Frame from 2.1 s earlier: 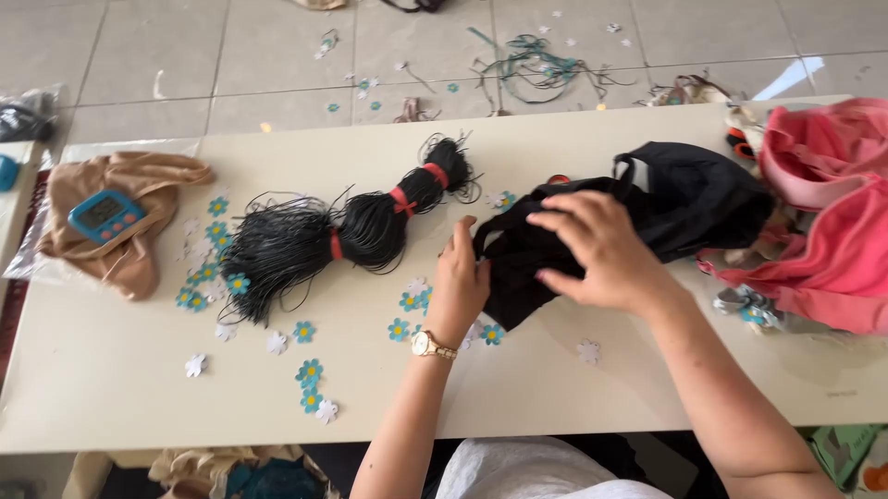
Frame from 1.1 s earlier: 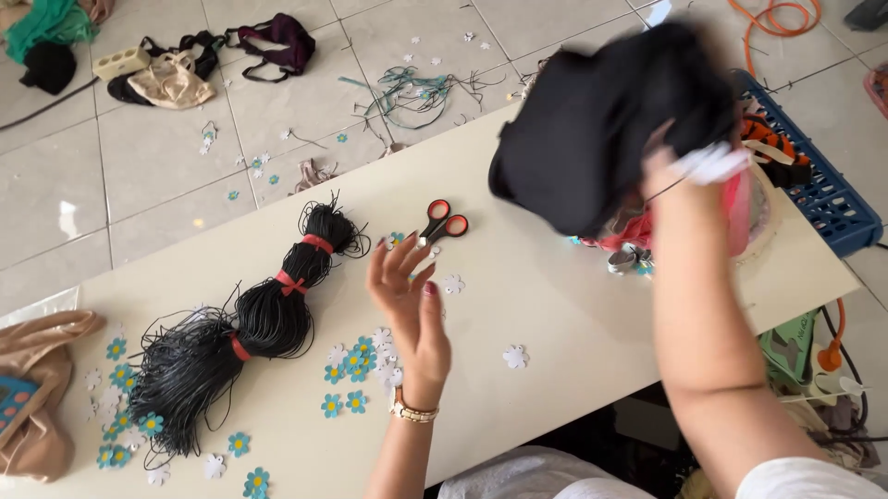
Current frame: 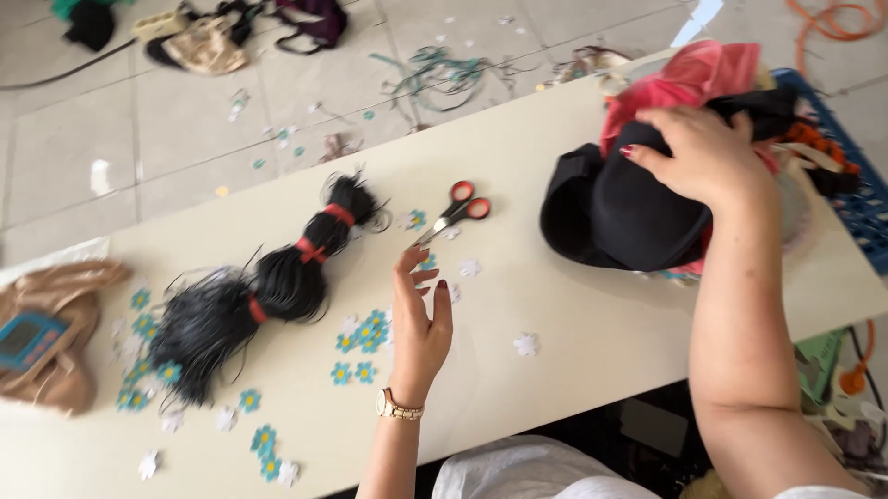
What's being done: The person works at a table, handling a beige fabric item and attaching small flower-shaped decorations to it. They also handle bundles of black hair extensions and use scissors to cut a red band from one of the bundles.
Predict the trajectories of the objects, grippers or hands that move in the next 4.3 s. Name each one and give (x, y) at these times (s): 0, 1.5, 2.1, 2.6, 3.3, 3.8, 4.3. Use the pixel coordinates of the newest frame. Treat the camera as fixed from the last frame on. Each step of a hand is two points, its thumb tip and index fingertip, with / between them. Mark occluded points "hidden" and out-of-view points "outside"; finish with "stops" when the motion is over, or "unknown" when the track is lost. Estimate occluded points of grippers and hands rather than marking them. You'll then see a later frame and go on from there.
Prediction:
black bra: (638, 194) (562, 247) stops
blue paper flower: hidden (348, 331) (373, 304) (369, 291) (365, 303) (363, 310) (365, 299)
left hand: (438, 288)/(425, 255) (310, 328)/(318, 316) (316, 364)/(315, 355) outside (266, 497)/outside outside outside
right hand: (630, 147)/(638, 115) (358, 337)/(347, 326) (366, 296)/(364, 296) (358, 282)/(365, 278) (354, 295)/(362, 289) (353, 303)/(357, 297) (359, 297)/(362, 291)

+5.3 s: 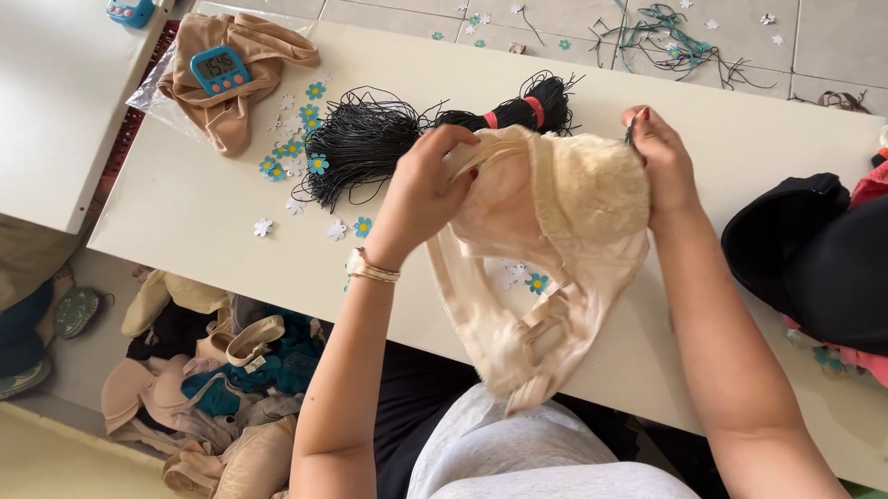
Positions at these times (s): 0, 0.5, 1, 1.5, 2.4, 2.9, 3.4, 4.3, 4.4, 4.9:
cream lace bra: (541, 243) (529, 226) (528, 221) (529, 229) (528, 229) (529, 229) (535, 224) (538, 220) (536, 226) (545, 221)
blue paper flower: (630, 130) (710, 82) (822, 54) (711, 101) (566, 209) (569, 215) (579, 211) (637, 170) hidden hidden
left hand: (474, 178)/(476, 141) (606, 300)/(607, 282) (646, 293)/(654, 268) (574, 297)/(562, 279) (543, 220)/(538, 224) (513, 245)/(511, 240) (485, 233)/(474, 205) (491, 230)/(499, 203) (494, 238)/(500, 212) (511, 279)/(513, 225)
right hand: (641, 117)/(618, 136) (723, 70)/(705, 91) (838, 40)/(819, 44) (726, 73)/(725, 92) (571, 193)/(563, 203) (572, 194)/(563, 205) (586, 193)/(582, 206) (651, 156)/(645, 152) (656, 151)/(642, 145) (640, 158)/(638, 137)

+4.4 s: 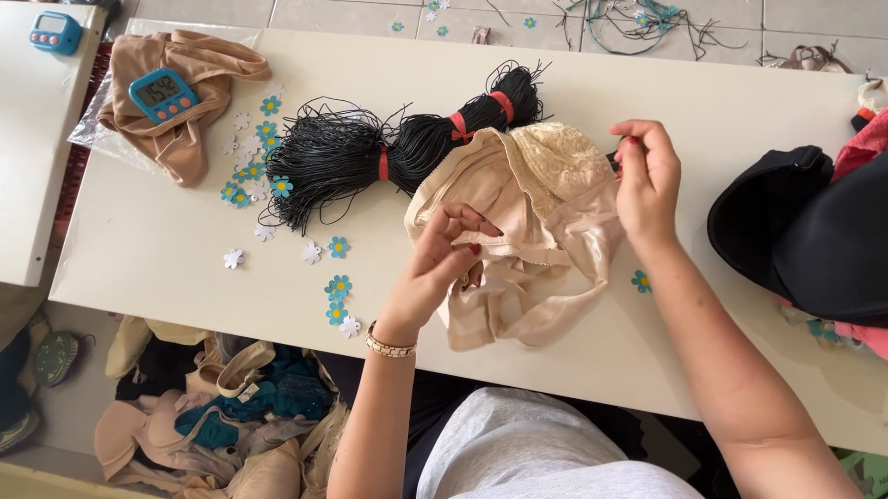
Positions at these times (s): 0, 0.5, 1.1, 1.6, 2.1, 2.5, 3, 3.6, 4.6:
cream lace bra: (516, 229) (524, 226) (684, 77) (555, 111) (564, 108) (561, 108) (560, 115) stops
left hand: (472, 250)/(476, 221) (493, 296)/(489, 240) (506, 105)/(466, 53) (452, 133)/(441, 101) (466, 165)/(463, 129) (464, 182)/(445, 134) (454, 213)/(443, 160) (474, 205)/(457, 183) (459, 221)/(451, 187)
right hand: (632, 137)/(617, 132) (616, 148)/(612, 126) outside/(821, 11) (654, 97)/(658, 117) (650, 112)/(671, 86) (535, 227)/(536, 216) (509, 238)/(513, 224) (541, 213)/(552, 205) (528, 227)/(538, 222)

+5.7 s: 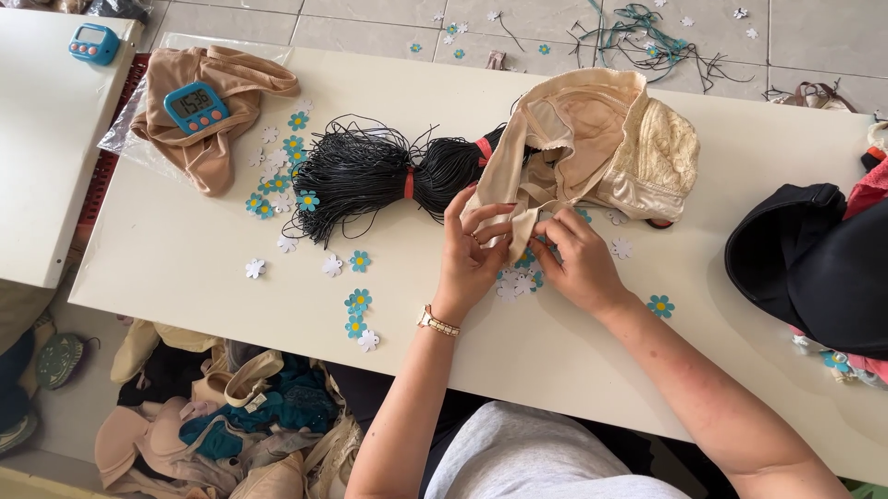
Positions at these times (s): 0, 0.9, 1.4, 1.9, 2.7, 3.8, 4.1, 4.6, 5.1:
short black string: (533, 238) (540, 239) (531, 249) (531, 248) (539, 237) (531, 250) (534, 245) (537, 228) (560, 204)
left hand: (506, 245)/(472, 187) (509, 237)/(474, 193) (505, 235)/(477, 204) (520, 245)/(510, 223) (521, 242)/(523, 241) (527, 256)/(532, 240) (525, 247)/(530, 242) (522, 235)/(522, 232) (547, 207)/(551, 205)
right hand: (528, 238)/(534, 237) (548, 239)/(561, 241) (536, 251)/(554, 250) (542, 246)/(549, 241) (554, 227)/(555, 229) (537, 250)/(548, 251) (540, 253)/(537, 228) (579, 212)/(562, 179) (580, 203)/(597, 171)

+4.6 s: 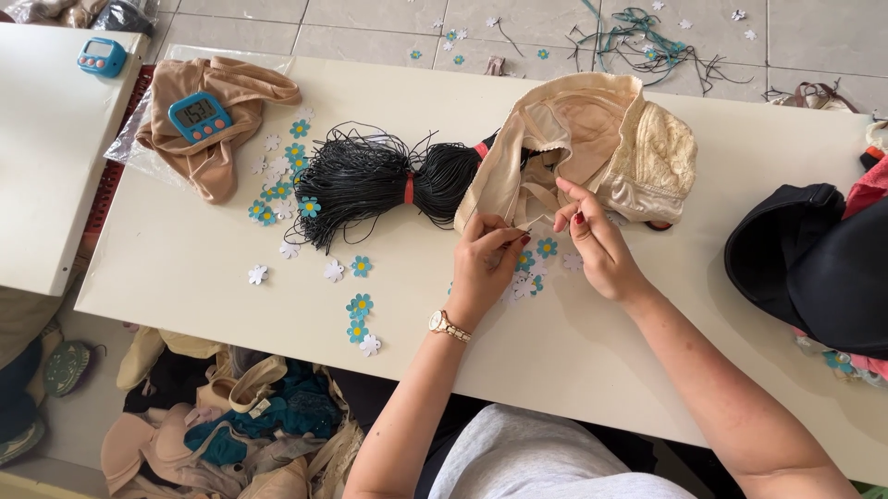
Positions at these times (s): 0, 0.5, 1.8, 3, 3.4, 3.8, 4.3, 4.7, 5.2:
blue paper flower: hidden (579, 205) (561, 212) (551, 225) (547, 225) (559, 220) (549, 221) stops
short black string: (536, 230) (557, 207) (547, 219) stops
left hand: (522, 238)/(521, 235) (545, 210)/(550, 208) (538, 222)/(541, 219) (541, 224)/(542, 222) (542, 225)/(542, 223) (541, 228)/(548, 207) (537, 218)/(544, 214) (540, 222)/(546, 219) (547, 237)/(547, 219)
right hand: (577, 214)/(560, 182) (579, 205)/(595, 174) (568, 208)/(572, 205) (555, 217)/(557, 215) (552, 222)/(552, 219) (570, 216)/(566, 218) (556, 227)/(558, 234) (552, 227)/(555, 231) (554, 219)/(553, 220)

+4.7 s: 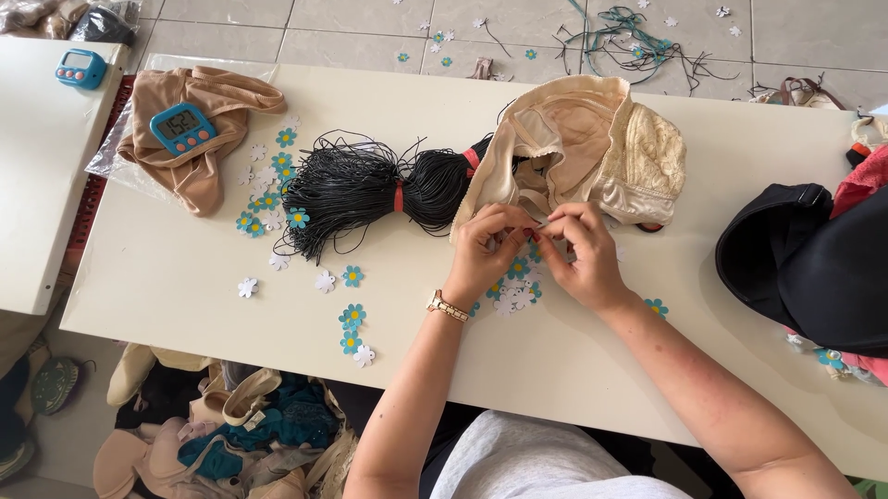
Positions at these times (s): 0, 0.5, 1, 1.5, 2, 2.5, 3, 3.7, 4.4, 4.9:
blue paper flower: (540, 226) (538, 227) (534, 223) (520, 219) (516, 224) (526, 226) (529, 224) (524, 223) (533, 232) (537, 230)
short black string: (536, 230) (537, 230) (532, 223) (526, 219) (517, 220) (524, 213) (530, 217) (524, 221) (531, 229) (535, 230)
left hand: (531, 227)/(537, 224) (539, 242)/(539, 223) (534, 229)/(530, 211) (523, 217)/(520, 214) (521, 220)/(520, 217) (531, 227)/(519, 195) (534, 231)/(530, 213) (527, 225)/(521, 224) (537, 237)/(525, 211) (530, 235)/(525, 210)
right hand: (543, 231)/(546, 235) (546, 223)/(544, 224) (528, 232)/(538, 223) (519, 225)/(529, 216) (523, 230)/(526, 223) (531, 228)/(531, 226) (533, 232)/(538, 233) (528, 233)/(529, 225) (537, 239)/(536, 235) (538, 233)/(538, 231)

